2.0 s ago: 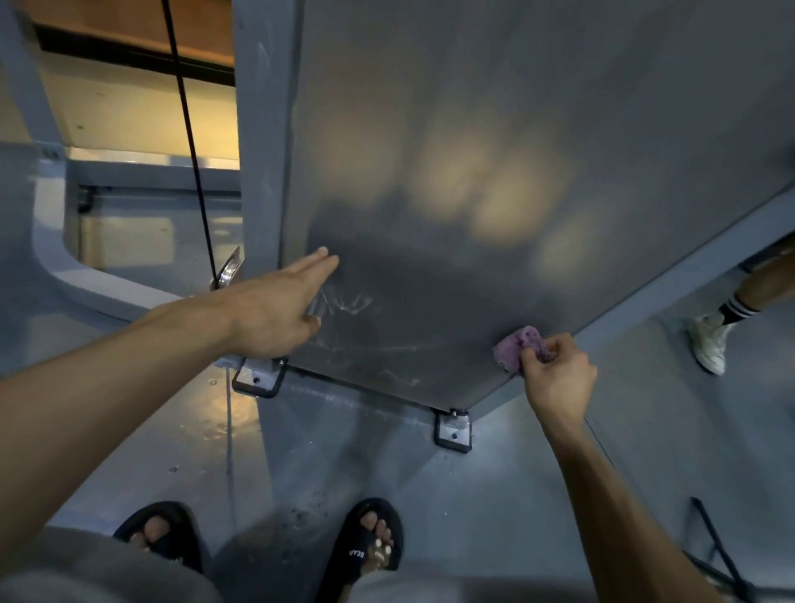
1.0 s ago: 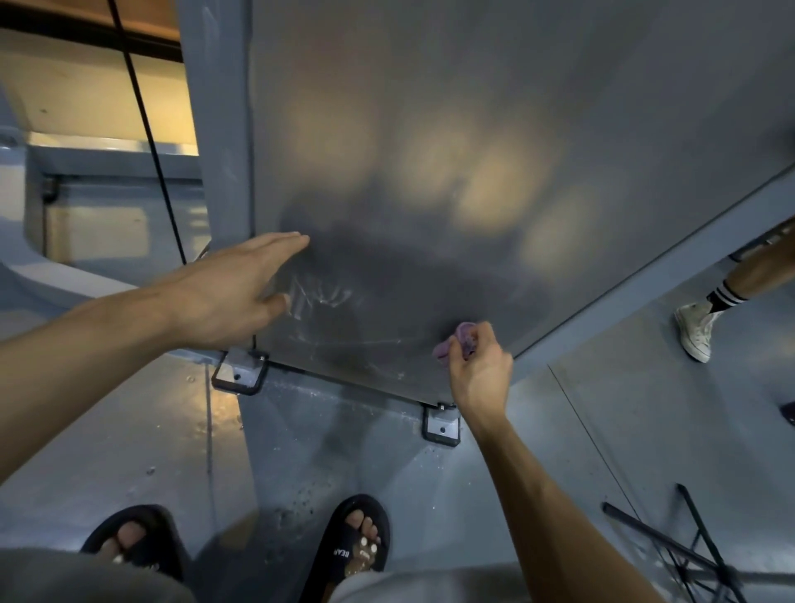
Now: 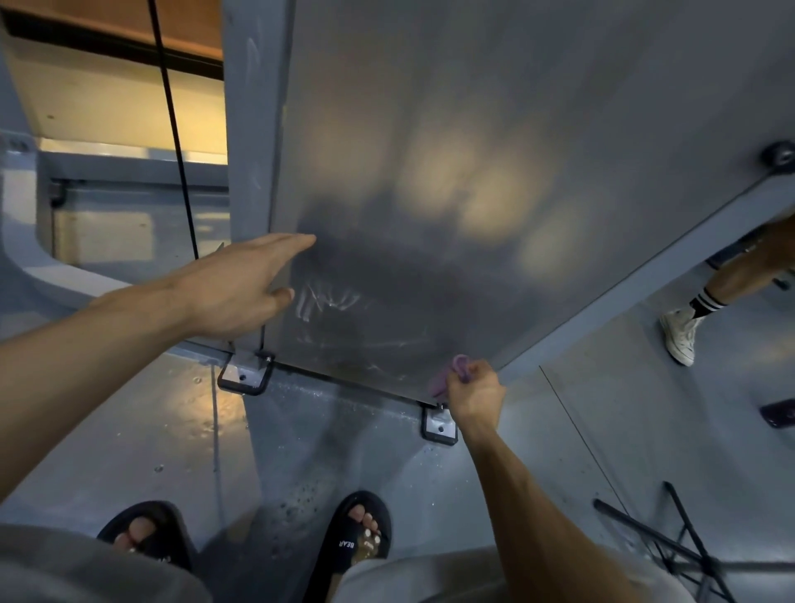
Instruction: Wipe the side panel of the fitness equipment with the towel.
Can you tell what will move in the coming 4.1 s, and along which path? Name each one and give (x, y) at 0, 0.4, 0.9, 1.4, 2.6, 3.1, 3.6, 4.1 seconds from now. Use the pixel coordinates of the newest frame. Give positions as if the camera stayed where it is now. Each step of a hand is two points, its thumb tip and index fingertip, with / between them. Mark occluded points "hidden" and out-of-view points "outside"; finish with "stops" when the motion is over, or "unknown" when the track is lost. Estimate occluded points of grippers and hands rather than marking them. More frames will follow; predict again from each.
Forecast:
purple towel: (452, 374) (436, 418) (406, 431) (395, 404) (405, 387) (411, 379) (427, 369) (445, 349)
left hand: (293, 286)/(312, 225) (365, 322)/(403, 277) (376, 359)/(431, 327) (405, 349)/(446, 318) (406, 342)/(444, 313) (401, 342)/(442, 312) (401, 341)/(440, 312) (413, 339)/(441, 310)
right hand: (457, 376)/(451, 378) (437, 420)/(441, 419) (399, 436)/(397, 433) (398, 408)/(395, 407) (402, 391)/(408, 389) (410, 380)/(417, 379) (428, 370)/(431, 374) (452, 351)/(450, 362)

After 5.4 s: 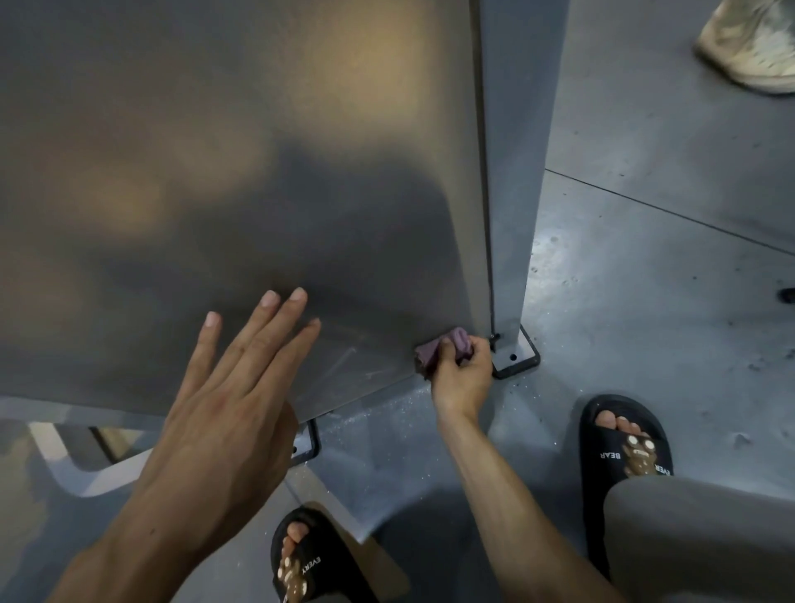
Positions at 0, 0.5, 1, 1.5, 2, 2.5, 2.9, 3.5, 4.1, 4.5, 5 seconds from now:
purple towel: (443, 348) (413, 346) (378, 350) (367, 359) (360, 359) (373, 366) (366, 349) (374, 362) (378, 356) (380, 362) (377, 367)
left hand: (277, 406)/(313, 321) (271, 409)/(310, 320) (256, 403)/(295, 319) (248, 409)/(286, 320) (245, 406)/(280, 318) (248, 411)/(285, 321) stops
right hand: (445, 343)/(450, 344) (416, 336)/(426, 344) (377, 339)/(392, 353) (366, 351)/(381, 366) (358, 342)/(370, 358) (370, 354)/(382, 365) (367, 346)/(379, 356) (371, 360)/(388, 367) (369, 362)/(386, 364) (374, 363)/(390, 368) (371, 365)/(384, 365)

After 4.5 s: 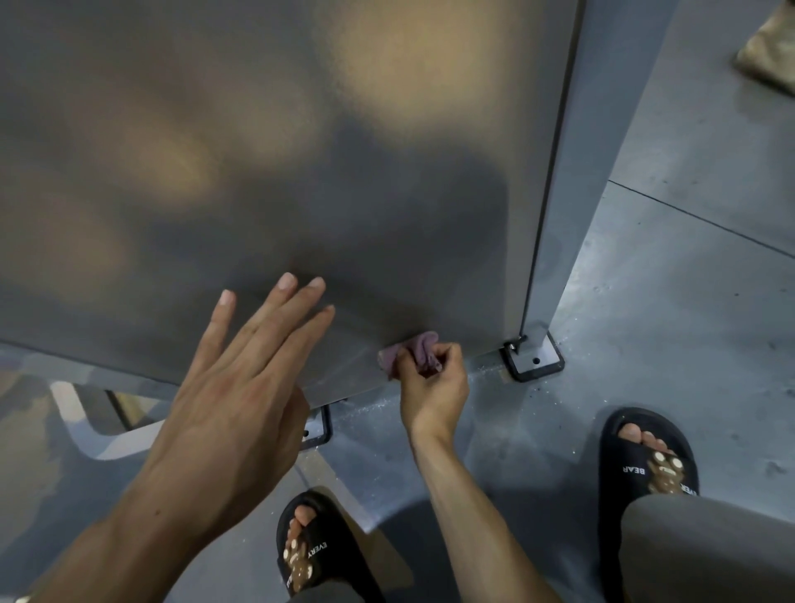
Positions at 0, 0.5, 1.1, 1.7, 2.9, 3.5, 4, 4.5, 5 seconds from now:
purple towel: (409, 353) (404, 358) (402, 354) (405, 355) (422, 377) (399, 383) (442, 373) (449, 370) (473, 364)
right hand: (401, 354)/(419, 360) (398, 355)/(411, 357) (402, 347)/(407, 366) (415, 352)/(407, 363) (427, 382)/(426, 374) (410, 386)/(402, 385) (439, 388)/(442, 375) (450, 385)/(440, 373) (468, 370)/(460, 359)

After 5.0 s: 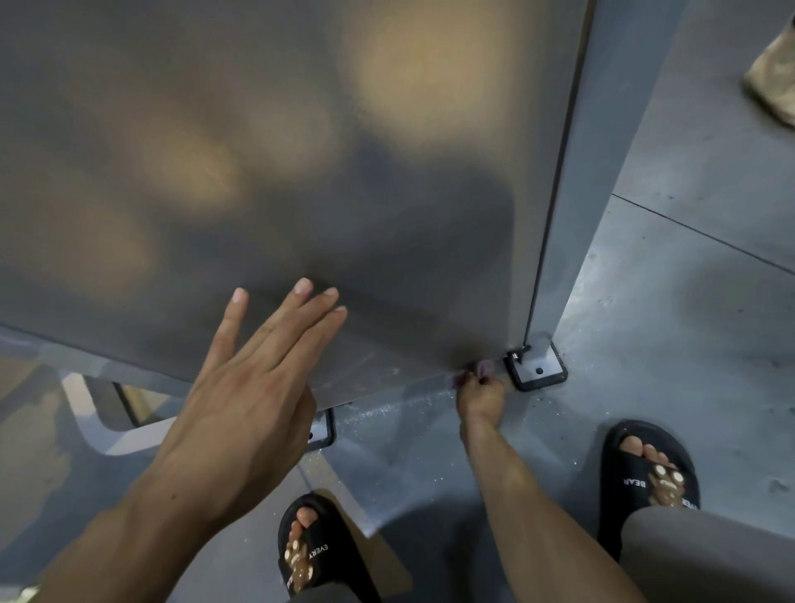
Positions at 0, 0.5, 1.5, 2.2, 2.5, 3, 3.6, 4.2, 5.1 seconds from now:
purple towel: (477, 372) (481, 368) (517, 364) (410, 393) (401, 392) (394, 390) (392, 394) (379, 381) (376, 374)
left hand: (292, 390)/(337, 306) (296, 387)/(339, 307) (301, 390)/(347, 311) (288, 388)/(336, 309) (279, 386)/(323, 302) (270, 382)/(314, 296) (268, 378)/(316, 297) (265, 375)/(313, 293) (247, 375)/(293, 284)
right hand: (471, 378)/(464, 367) (476, 374)/(461, 368) (518, 374)/(518, 375) (416, 397)/(399, 400) (407, 398)/(394, 396) (401, 394)/(386, 394) (395, 399)/(390, 398) (382, 378)/(377, 385) (385, 371)/(388, 388)

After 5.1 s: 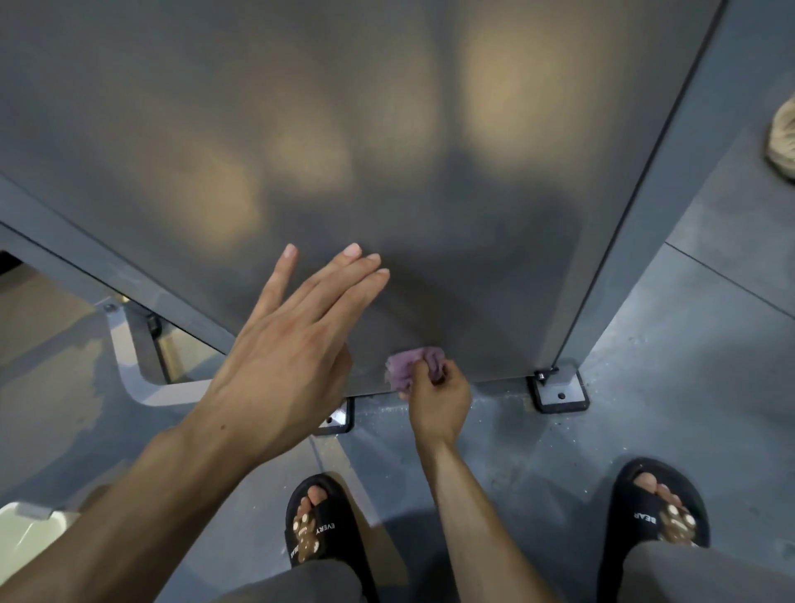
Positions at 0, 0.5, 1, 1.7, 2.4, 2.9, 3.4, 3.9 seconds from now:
purple towel: (414, 367) (422, 351) (404, 316) (378, 337) (310, 329) (348, 338) (289, 340) (222, 337)
left hand: (326, 339)/(377, 267) (224, 322)/(261, 238) (142, 306)/(136, 201) (115, 368)/(153, 284) (212, 396)/(212, 332) (242, 397)/(227, 338) (227, 401)/(205, 354) (242, 412)/(227, 361)
right hand: (422, 366)/(424, 382) (428, 351)/(432, 367) (401, 309)/(418, 325) (383, 346)/(392, 338) (320, 337)/(311, 329) (339, 348)/(356, 327) (297, 349)/(294, 341) (231, 338)/(227, 336)

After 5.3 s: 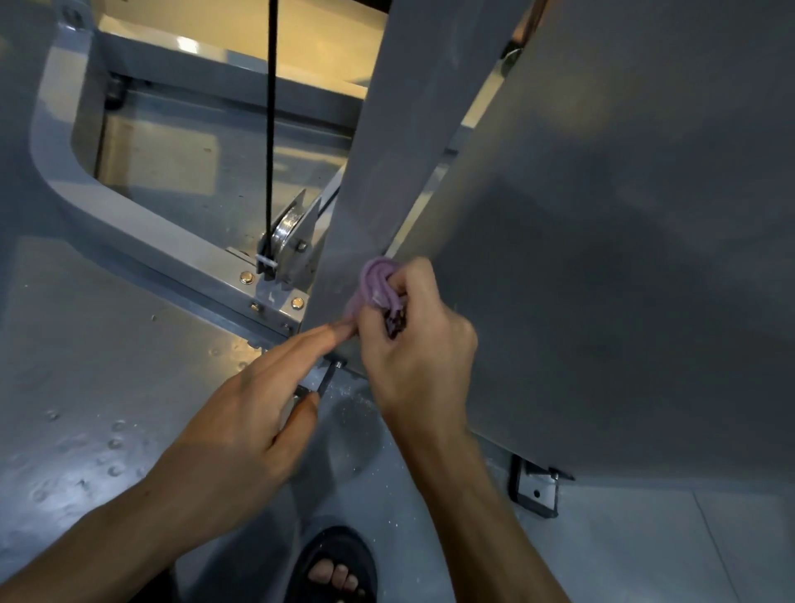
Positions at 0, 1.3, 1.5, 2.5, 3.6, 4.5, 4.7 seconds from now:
purple towel: (376, 291) (539, 409) (509, 387) (433, 360) (368, 319) (458, 414) (434, 453)
left hand: (317, 388)/(361, 319) (299, 395)/(334, 320) (303, 399)/(343, 326) (305, 405)/(345, 335) (297, 404)/(332, 334) (312, 432)/(354, 365) (311, 455)/(353, 386)
right hand: (371, 295)/(387, 299) (535, 404)/(557, 406) (501, 384)/(519, 383) (433, 355)/(445, 360) (366, 318)/(386, 323) (455, 419)/(459, 409) (445, 442)/(444, 446)

